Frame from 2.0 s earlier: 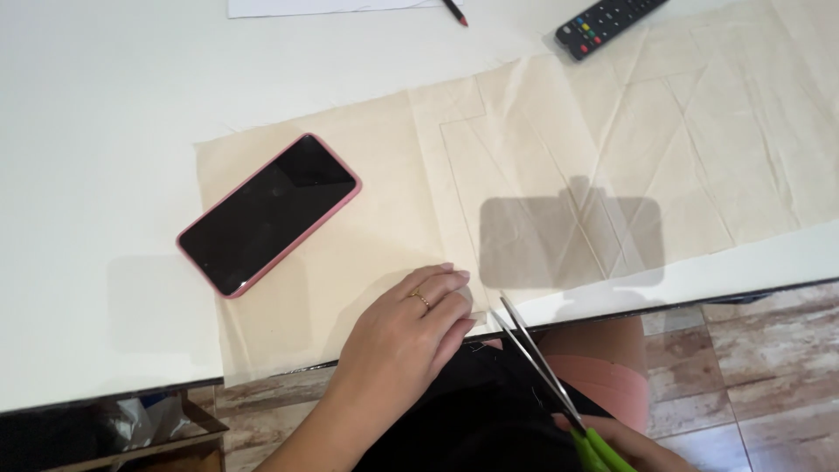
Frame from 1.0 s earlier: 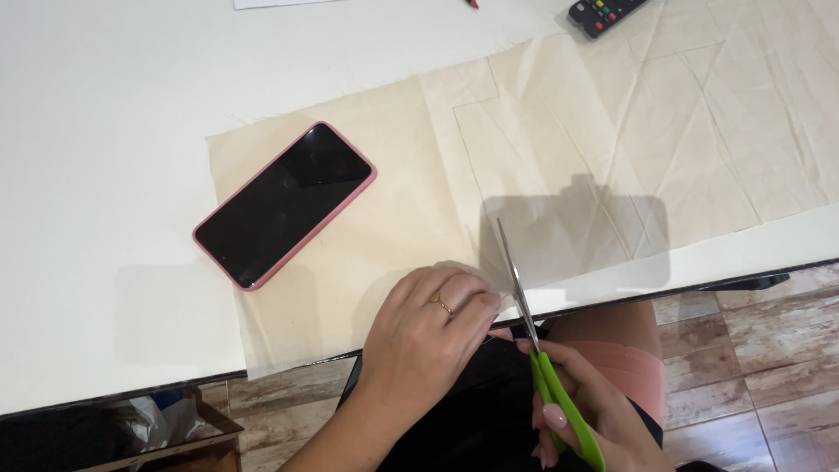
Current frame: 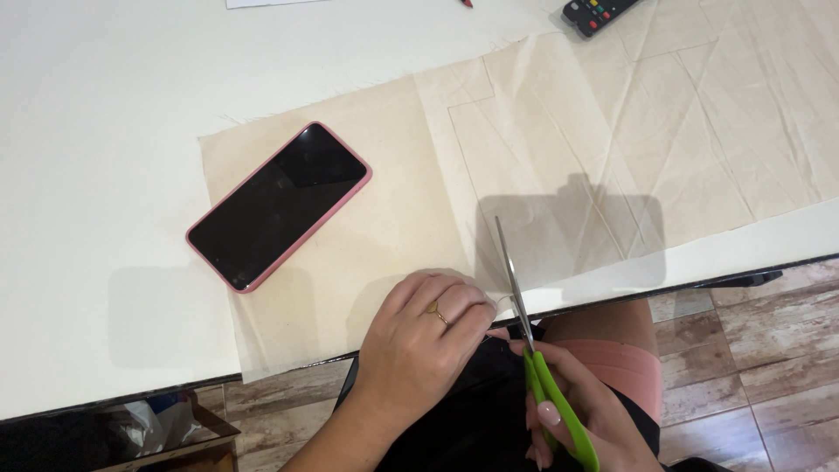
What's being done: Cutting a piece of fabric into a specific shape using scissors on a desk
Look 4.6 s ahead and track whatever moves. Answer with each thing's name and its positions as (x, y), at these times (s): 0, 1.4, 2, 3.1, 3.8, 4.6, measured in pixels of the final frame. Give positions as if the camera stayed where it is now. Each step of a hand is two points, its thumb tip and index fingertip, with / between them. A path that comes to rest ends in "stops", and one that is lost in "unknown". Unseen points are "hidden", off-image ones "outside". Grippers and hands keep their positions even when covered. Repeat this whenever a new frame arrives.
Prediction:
green-handled scissors: (530, 344) (533, 331) (522, 317) (520, 320) (512, 297) (510, 288)
long beige fabric with traced lines: (632, 144) (637, 141) (639, 142) (648, 141) (673, 136) (675, 134)
right hand: (538, 406)/(513, 342) (546, 394)/(513, 332) (525, 370)/(499, 325) (521, 373)/(506, 317) (510, 346)/(501, 334) (505, 338)/(507, 333)

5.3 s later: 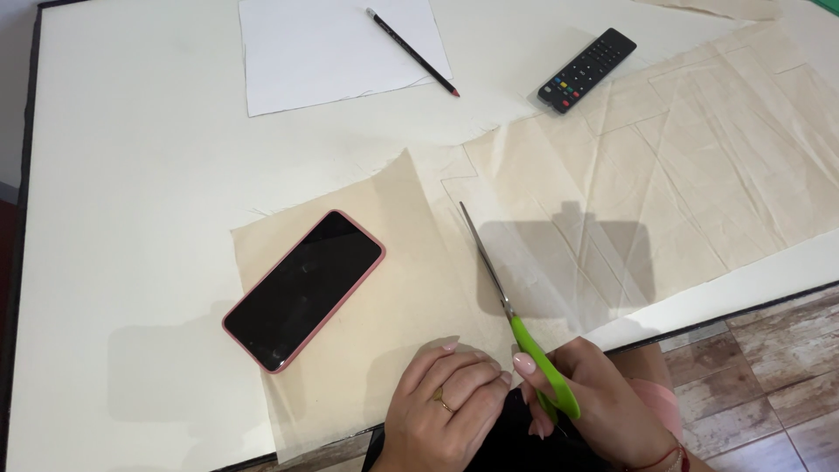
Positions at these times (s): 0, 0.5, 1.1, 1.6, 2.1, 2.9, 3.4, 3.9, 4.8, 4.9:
green-handled scissors: (513, 315) (509, 313) (498, 278) (495, 277) (486, 265) (478, 252) (467, 236) (455, 226) (435, 205) (437, 206)
left hand: (499, 379)/(506, 382) (501, 384)/(508, 385) (508, 376)/(510, 382) (509, 379)/(508, 384) (501, 381)/(507, 388) (502, 383)/(509, 386) (502, 387)/(511, 395) (498, 391)/(509, 399) stops
right hand: (511, 358)/(533, 418) (504, 356)/(538, 421) (501, 324)/(493, 282) (501, 322)/(496, 284) (491, 304)/(483, 276) (480, 288)/(467, 264) (469, 267)/(460, 247) (460, 251)/(455, 245) (442, 229)/(432, 226) (445, 232)/(432, 224)

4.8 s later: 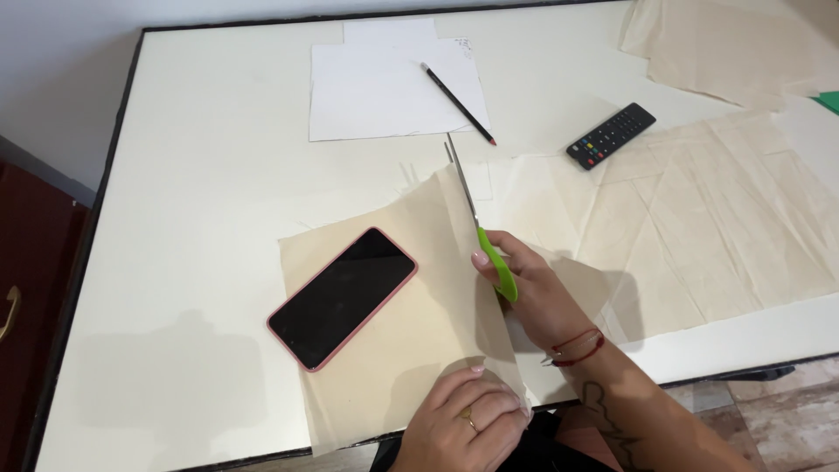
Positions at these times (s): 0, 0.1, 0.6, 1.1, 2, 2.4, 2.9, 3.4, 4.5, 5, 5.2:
green-handled scissors: (478, 228) (479, 228) (494, 223) (717, 217) (686, 254) (700, 254) stops
phone in pink case: (342, 299) (342, 299) (342, 299) (340, 279) (271, 267) (241, 259) (210, 272) (210, 272) (311, 284) (282, 315) (282, 315)
long beige fabric with traced lines: (662, 239) (663, 238) (684, 231) stops
small beige fabric piece: (396, 312) (396, 312) (406, 319) (399, 313) (328, 303) (316, 273) (286, 272) (288, 271) (417, 332) outside outside
left hand: (521, 406)/(520, 420) (521, 407)/(521, 421) (550, 437)/(526, 433) (402, 348)/(360, 272) (295, 295)/(269, 236) (273, 277)/(223, 225) (390, 286)/(385, 240) (416, 295)/(408, 248) (328, 289)/(286, 228) (633, 445)/(640, 360) unknown
right hand: (473, 254)/(462, 251) (475, 258)/(462, 250) (484, 249)/(469, 229) (704, 268)/(694, 213) (663, 271)/(641, 230) (461, 412)/(427, 377) (439, 322)/(452, 296) (450, 311)/(476, 326) (579, 309)/(558, 333) outside outside

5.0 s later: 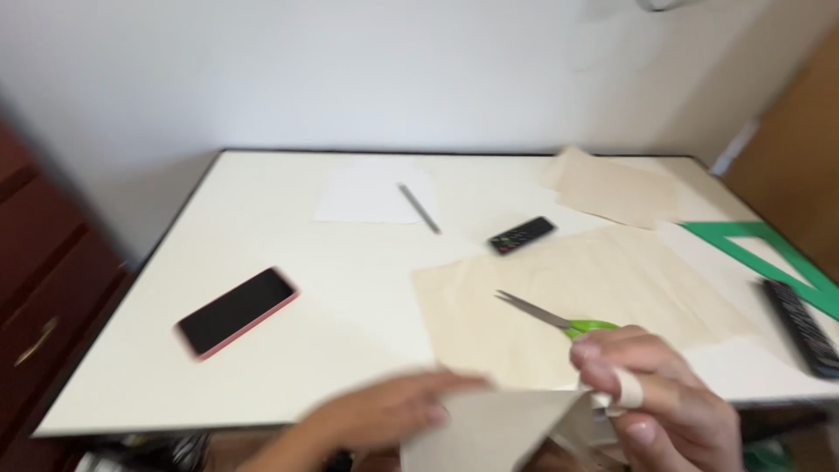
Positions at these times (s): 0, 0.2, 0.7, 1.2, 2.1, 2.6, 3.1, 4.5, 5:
small black remote with colored buttons: (522, 235) (522, 235) (522, 235) hidden hidden hidden hidden (504, 232) (645, 212)
long beige fabric with traced lines: (577, 308) (577, 308) (577, 308) (577, 308) (577, 308) (577, 308) (577, 308) (577, 308) (552, 312)
small beige fabric piece: (485, 430) (660, 458) outside outside hidden hidden hidden hidden hidden
right hand: (631, 422)/(591, 367) (723, 402)/(747, 308) outside outside unknown

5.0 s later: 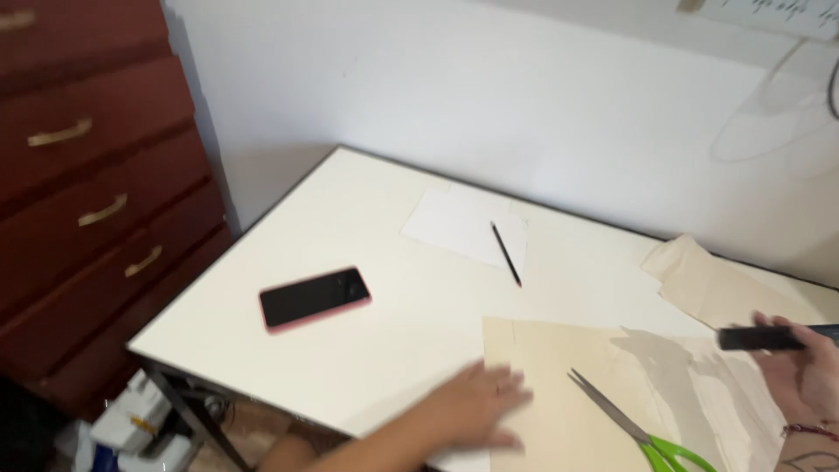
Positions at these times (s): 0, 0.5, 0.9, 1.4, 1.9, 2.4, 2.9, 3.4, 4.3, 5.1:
green-handled scissors: (645, 439) (645, 439) (568, 392) (610, 347) (631, 353) stops
small black remote with colored buttons: (773, 338) outside outside outside outside outside outside outside outside hidden
black pencil: (506, 253) (506, 253) (506, 253) (506, 253) (506, 253) (456, 245) (550, 244) (756, 392) (780, 437) (780, 437)
long beige fabric with traced lines: (636, 413) (528, 375) (536, 360) (571, 357) (584, 353) (584, 353) (584, 353) (584, 353) (611, 355) (626, 355)
left hand: (517, 446)/(528, 392) (455, 455)/(436, 412) (586, 423)/(612, 389) (636, 344)/(615, 312) (492, 297)/(485, 271) (403, 257)/(413, 244) (491, 245)/(515, 227) (722, 385)/(737, 390) (573, 458)/(603, 423) (540, 471)/(569, 441)
right hand: (795, 325)/(780, 326) outside (838, 374)/(810, 343) outside/(838, 346) outside outside outside outside outside/(805, 372) unknown

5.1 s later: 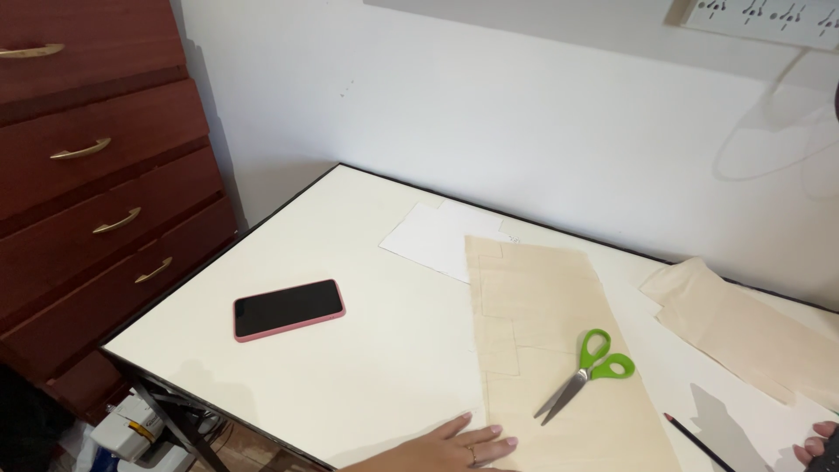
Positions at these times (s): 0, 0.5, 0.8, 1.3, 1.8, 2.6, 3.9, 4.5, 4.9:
green-handled scissors: (583, 375) (583, 375) (583, 375) (583, 375) (575, 407) outside outside outside outside
phone in pink case: (288, 309) (288, 309) (288, 309) (288, 309) (288, 309) (318, 319) outside stops
long beige fabric with traced lines: (560, 370) (560, 370) (560, 370) (560, 370) (536, 397) (537, 407) (548, 418) (542, 421) (544, 425)

